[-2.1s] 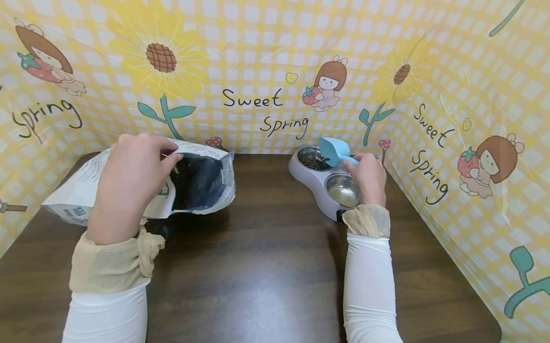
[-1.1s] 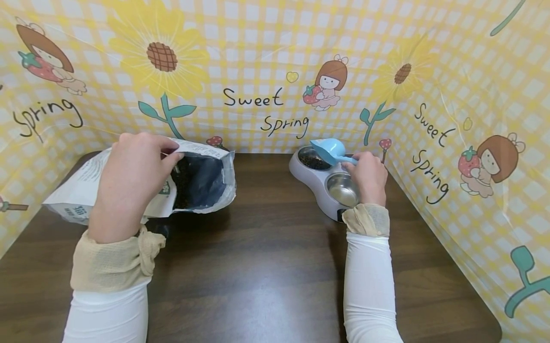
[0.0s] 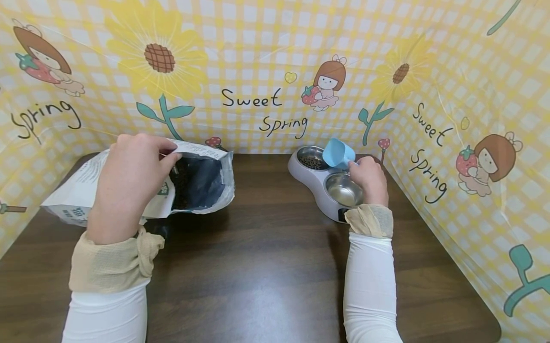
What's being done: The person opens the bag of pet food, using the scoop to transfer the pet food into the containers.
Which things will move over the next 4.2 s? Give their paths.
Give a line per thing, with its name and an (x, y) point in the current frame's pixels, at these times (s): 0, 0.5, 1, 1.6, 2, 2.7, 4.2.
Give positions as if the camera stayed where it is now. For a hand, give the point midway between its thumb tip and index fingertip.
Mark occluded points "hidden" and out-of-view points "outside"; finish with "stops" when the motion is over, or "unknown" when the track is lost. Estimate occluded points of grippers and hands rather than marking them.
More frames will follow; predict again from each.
light blue plastic scoop: (341, 155) (342, 149) (311, 137) (267, 168) (229, 186) (201, 176) (193, 187)
right hand: (341, 170) (343, 168) (323, 160) (298, 180) (261, 194) (215, 191) (202, 198)

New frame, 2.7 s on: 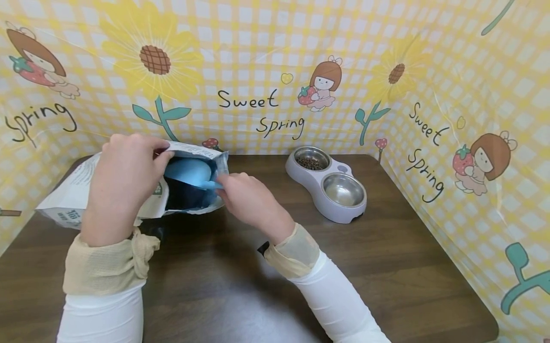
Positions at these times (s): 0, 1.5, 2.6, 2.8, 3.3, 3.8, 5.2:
light blue plastic scoop: (197, 177) (190, 188) (191, 192) (192, 191) (193, 190) (196, 191) (203, 185)
right hand: (211, 193) (198, 199) (200, 200) (200, 199) (204, 197) (211, 197) (229, 187)

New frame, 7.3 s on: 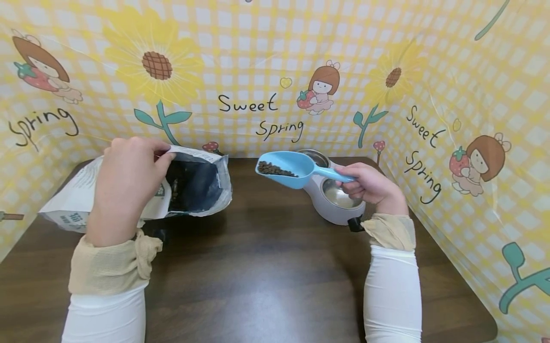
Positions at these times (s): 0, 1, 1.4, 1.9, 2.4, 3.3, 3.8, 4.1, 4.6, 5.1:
light blue plastic scoop: (298, 170) (377, 177) (377, 181) (370, 185) (363, 188) (360, 188) (359, 188) (362, 187) (366, 186) (369, 186)
right hand: (329, 177) (400, 192) (398, 196) (390, 197) (383, 197) (381, 193) (380, 191) (382, 191) (382, 193) (387, 192)

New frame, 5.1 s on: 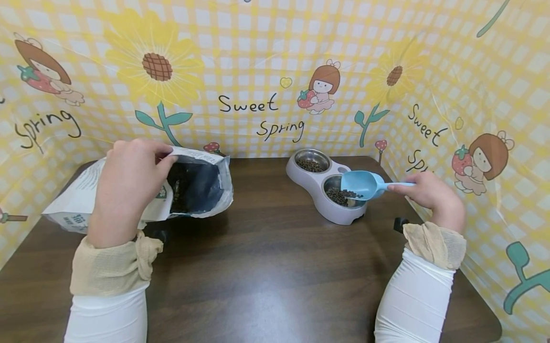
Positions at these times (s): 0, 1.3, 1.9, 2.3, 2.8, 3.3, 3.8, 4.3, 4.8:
light blue plastic scoop: (370, 186) (376, 184) (373, 170) (339, 154) (269, 177) (209, 193) (192, 181) (188, 193) (191, 196)
right hand: (389, 191) (391, 191) (389, 181) (363, 166) (299, 179) (237, 195) (203, 194) (198, 199) (204, 206)

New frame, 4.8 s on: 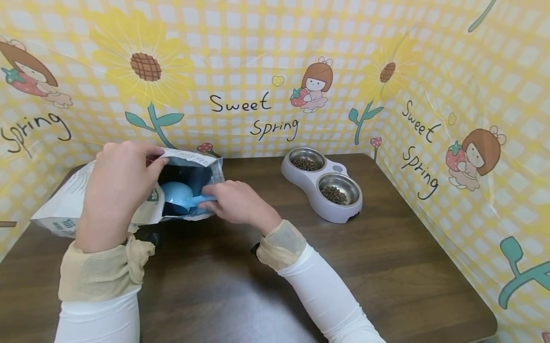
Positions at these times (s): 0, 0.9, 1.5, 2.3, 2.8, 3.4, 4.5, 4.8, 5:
light blue plastic scoop: (183, 197) (185, 199) (186, 198) (192, 195) (195, 193) (202, 187) (225, 182) (242, 179) (258, 172)
right hand: (197, 207) (201, 204) (207, 198) (215, 191) (220, 189) (228, 184) (255, 178) (273, 177) (290, 171)

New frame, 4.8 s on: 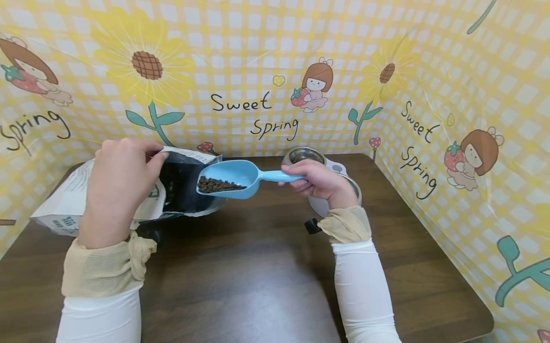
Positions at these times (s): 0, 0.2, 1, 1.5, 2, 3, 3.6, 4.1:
light blue plastic scoop: (243, 178) (259, 171) (349, 162) (380, 171) (373, 180) (360, 184) stops
right hand: (274, 176) (291, 171) (373, 173) (403, 185) (392, 192) (381, 192) stops

